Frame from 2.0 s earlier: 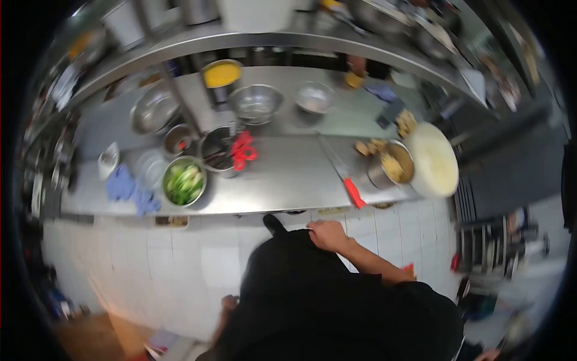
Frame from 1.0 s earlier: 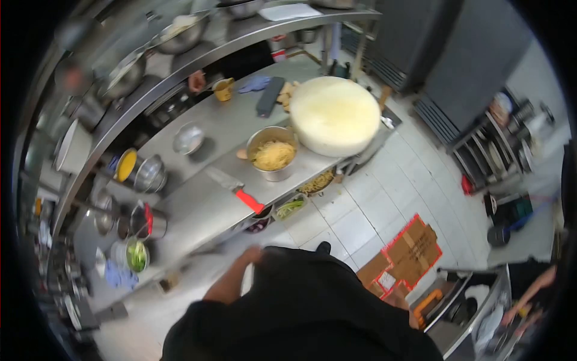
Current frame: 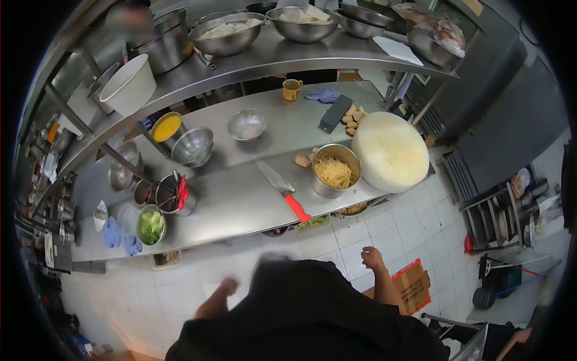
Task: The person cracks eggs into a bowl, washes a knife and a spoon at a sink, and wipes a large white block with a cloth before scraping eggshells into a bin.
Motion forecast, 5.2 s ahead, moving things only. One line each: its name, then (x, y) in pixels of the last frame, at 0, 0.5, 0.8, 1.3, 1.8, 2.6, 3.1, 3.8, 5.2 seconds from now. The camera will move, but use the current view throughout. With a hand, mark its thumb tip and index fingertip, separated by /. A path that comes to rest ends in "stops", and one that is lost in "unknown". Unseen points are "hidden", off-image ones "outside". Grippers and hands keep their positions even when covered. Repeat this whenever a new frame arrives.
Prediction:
left hand: (241, 282)/(238, 281) (249, 265)/(245, 267) (274, 257)/(270, 258) (358, 341)/(360, 334) outside outside outside outside (380, 352)/(380, 341)
right hand: (364, 252)/(365, 247) (357, 301)/(355, 307) (354, 341)/(351, 341) outside outside outside outside outside outside

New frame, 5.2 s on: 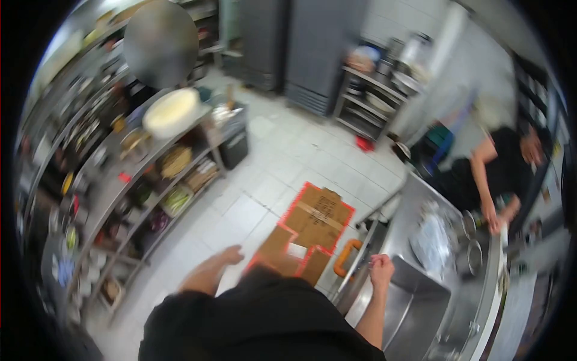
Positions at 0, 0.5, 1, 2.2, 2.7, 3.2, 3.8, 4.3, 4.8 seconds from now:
blue cleaning cloth: (67, 270) (67, 270) (67, 270) (68, 261) (137, 245) (227, 271) (191, 145) (157, 92) (164, 93)
left hand: (242, 257)/(239, 247) (170, 281)/(169, 281) (191, 310)/(190, 309) (75, 254)/(72, 255) (139, 246)/(145, 244) (132, 294)/(135, 292) (180, 151)/(191, 159) (159, 94)/(161, 98) (163, 105)/(159, 107)
right hand: (380, 259)/(376, 257) (302, 195)/(290, 198) (243, 210)/(246, 212) (166, 264)/(173, 265) (160, 241)/(167, 238) (251, 263)/(244, 258) (205, 143)/(209, 148) (215, 108)/(216, 112) (192, 88)/(193, 86)

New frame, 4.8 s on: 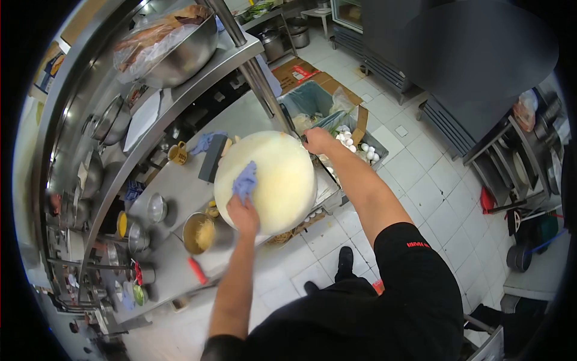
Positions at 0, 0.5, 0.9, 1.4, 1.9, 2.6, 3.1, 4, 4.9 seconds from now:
blue cleaning cloth: (244, 181) (267, 146) (292, 129) (311, 166) (338, 120) (252, 134) (240, 182) stops
dark-handled kitchen knife: (301, 138) (342, 106) (406, 167) (418, 210) (420, 218) (423, 251) (408, 358) outside outside
left hand: (247, 194)/(239, 189) (282, 131)/(274, 128) (313, 139)/(311, 137) (338, 172)/(337, 170) (336, 128)/(333, 122) (247, 158)/(238, 146) (417, 346)/(404, 353) outside outside
right hand: (305, 143)/(306, 134) (354, 91)/(356, 89) (427, 161)/(429, 158) (440, 209)/(441, 207) (440, 219)/(440, 217) (443, 260)/(446, 256) outside unknown

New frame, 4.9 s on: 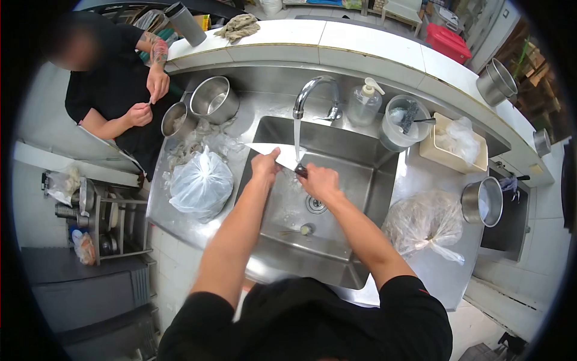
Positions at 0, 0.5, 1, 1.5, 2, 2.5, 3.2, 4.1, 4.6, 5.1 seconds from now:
dark-handled kitchen knife: (281, 156) (269, 144) (278, 142) (283, 162) (276, 196) (258, 263) outside outside outside outside
chrome faucet lever: (328, 117) (328, 117) (328, 117) (328, 117) (320, 119) (269, 146) hidden hidden hidden hidden
left hand: (279, 145)/(277, 148) (279, 142)/(279, 146) (282, 140)/(282, 144) (291, 158)/(292, 160) (281, 191)/(281, 196) (208, 272)/(217, 275) outside outside outside outside
right hand: (302, 175)/(311, 170) (284, 158)/(295, 152) (295, 162)/(304, 157) (303, 176)/(312, 174) (320, 122)/(325, 118) (282, 279)/(287, 273) outside outside stops

